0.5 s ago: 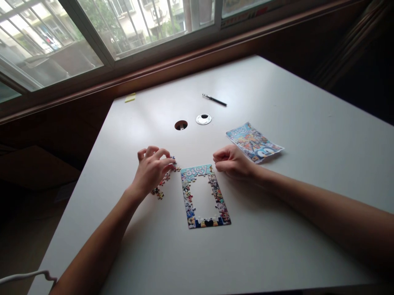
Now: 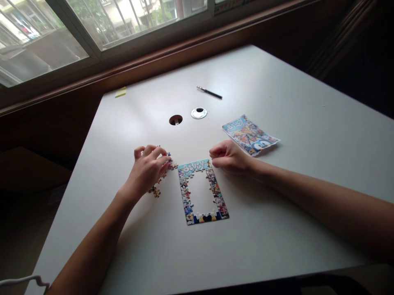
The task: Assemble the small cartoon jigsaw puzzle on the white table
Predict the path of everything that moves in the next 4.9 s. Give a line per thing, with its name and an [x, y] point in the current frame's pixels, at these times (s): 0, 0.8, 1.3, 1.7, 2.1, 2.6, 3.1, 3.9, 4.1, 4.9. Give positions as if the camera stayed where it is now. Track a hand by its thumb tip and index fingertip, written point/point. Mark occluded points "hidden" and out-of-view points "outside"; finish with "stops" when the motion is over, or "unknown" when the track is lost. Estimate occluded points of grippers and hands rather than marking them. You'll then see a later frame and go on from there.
light blue jigsaw piece: [170, 160] [169, 160] [180, 167] [183, 167] [186, 169] [191, 177] [194, 179] [193, 184] [194, 177] [198, 175]
left hand: [168, 163]/[172, 163] [166, 161]/[170, 163] [181, 168]/[177, 166] [184, 170]/[184, 164] [186, 172]/[187, 166] [191, 178]/[189, 175] [194, 183]/[191, 181] [192, 183]/[190, 185] [182, 168]/[183, 174] [146, 146]/[148, 157]
right hand: [217, 163]/[228, 157] [217, 164]/[228, 158] [216, 165]/[228, 159] [216, 166]/[227, 160] [202, 171]/[202, 168] [198, 180]/[194, 175] [200, 182]/[196, 180] [199, 187]/[199, 183] [200, 178]/[199, 175] [201, 175]/[200, 171]

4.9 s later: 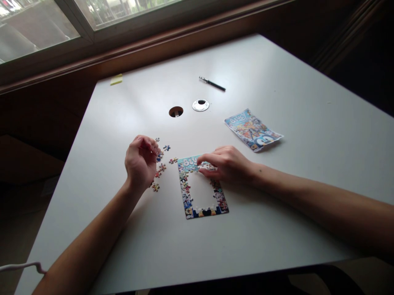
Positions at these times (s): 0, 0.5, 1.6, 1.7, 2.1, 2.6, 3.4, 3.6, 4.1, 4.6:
left hand: [145, 137]/[147, 149] [145, 139]/[146, 150] [148, 141]/[149, 151] [148, 140]/[149, 151] [148, 141]/[149, 151] [149, 140]/[149, 151] [156, 146]/[160, 157] [163, 150]/[164, 155] [136, 133]/[133, 147] [114, 127]/[119, 143]

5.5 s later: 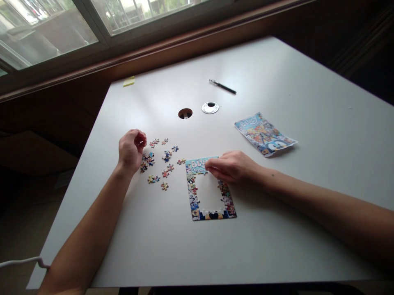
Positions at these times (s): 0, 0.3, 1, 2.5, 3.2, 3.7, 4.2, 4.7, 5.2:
left hand: [140, 132]/[141, 137] [140, 130]/[153, 129] [159, 164]/[162, 163] [149, 153]/[150, 148] [166, 160]/[172, 155] [164, 161]/[164, 161] [160, 164]/[161, 164] [149, 155]/[152, 155] [147, 156]/[150, 155]
right hand: [211, 170]/[210, 171] [211, 170]/[210, 171] [211, 170]/[210, 171] [211, 170]/[210, 171] [211, 169]/[210, 171] [211, 169]/[209, 171] [211, 169]/[209, 171] [213, 161]/[212, 164] [220, 146]/[234, 159]

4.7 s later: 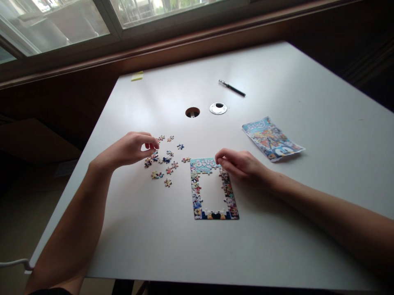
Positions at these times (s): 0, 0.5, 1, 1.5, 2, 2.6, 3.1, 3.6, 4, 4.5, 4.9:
multicolored jigsaw piece: hidden hidden [147, 153] [147, 153] [146, 153] [154, 151] [164, 154] [177, 163] [191, 168] [208, 177] [208, 177]
left hand: [155, 151]/[157, 151] [153, 151]/[156, 150] [143, 150]/[149, 151] [143, 154]/[149, 152] [142, 153]/[146, 153] [149, 155]/[150, 156] [159, 157]/[161, 158] [177, 162]/[178, 165] [187, 170]/[190, 173] [200, 180]/[204, 184] [200, 181]/[205, 185]
right hand: [219, 162]/[217, 165] [227, 147]/[241, 161] [226, 150]/[245, 164] [227, 150]/[244, 163] [226, 150]/[243, 164] [225, 150]/[246, 162] [224, 151]/[245, 161] [220, 161]/[239, 168] [216, 172]/[212, 168] [215, 179]/[211, 177] [215, 180]/[212, 179]

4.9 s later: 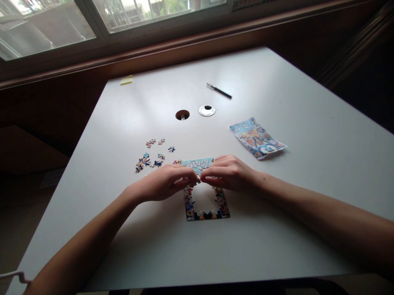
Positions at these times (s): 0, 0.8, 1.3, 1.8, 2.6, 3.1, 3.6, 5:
multicolored jigsaw piece: [199, 178] [209, 168] [211, 172] stops
left hand: [191, 182]/[196, 186] [188, 177]/[190, 180] [188, 177]/[191, 180] [191, 179]/[202, 176] [193, 182]/[205, 174] stops
right hand: [206, 181]/[203, 179] [213, 168]/[215, 169] [215, 171]/[218, 173] [215, 171]/[216, 173] [214, 170]/[216, 172] [212, 166]/[213, 167] [213, 168]/[210, 168] [213, 169]/[210, 169]

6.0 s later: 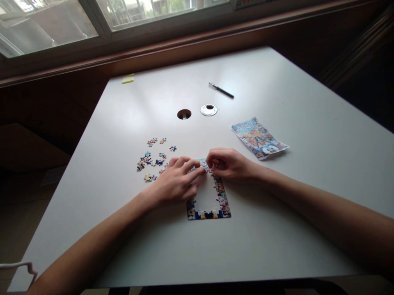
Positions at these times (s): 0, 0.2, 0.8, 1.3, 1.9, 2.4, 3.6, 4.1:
left hand: [195, 182]/[205, 172] [195, 183]/[205, 172] [195, 182]/[205, 172] [195, 182]/[205, 171] [195, 182]/[205, 172] [195, 183]/[205, 172] [168, 142]/[170, 140] [153, 133]/[155, 132]

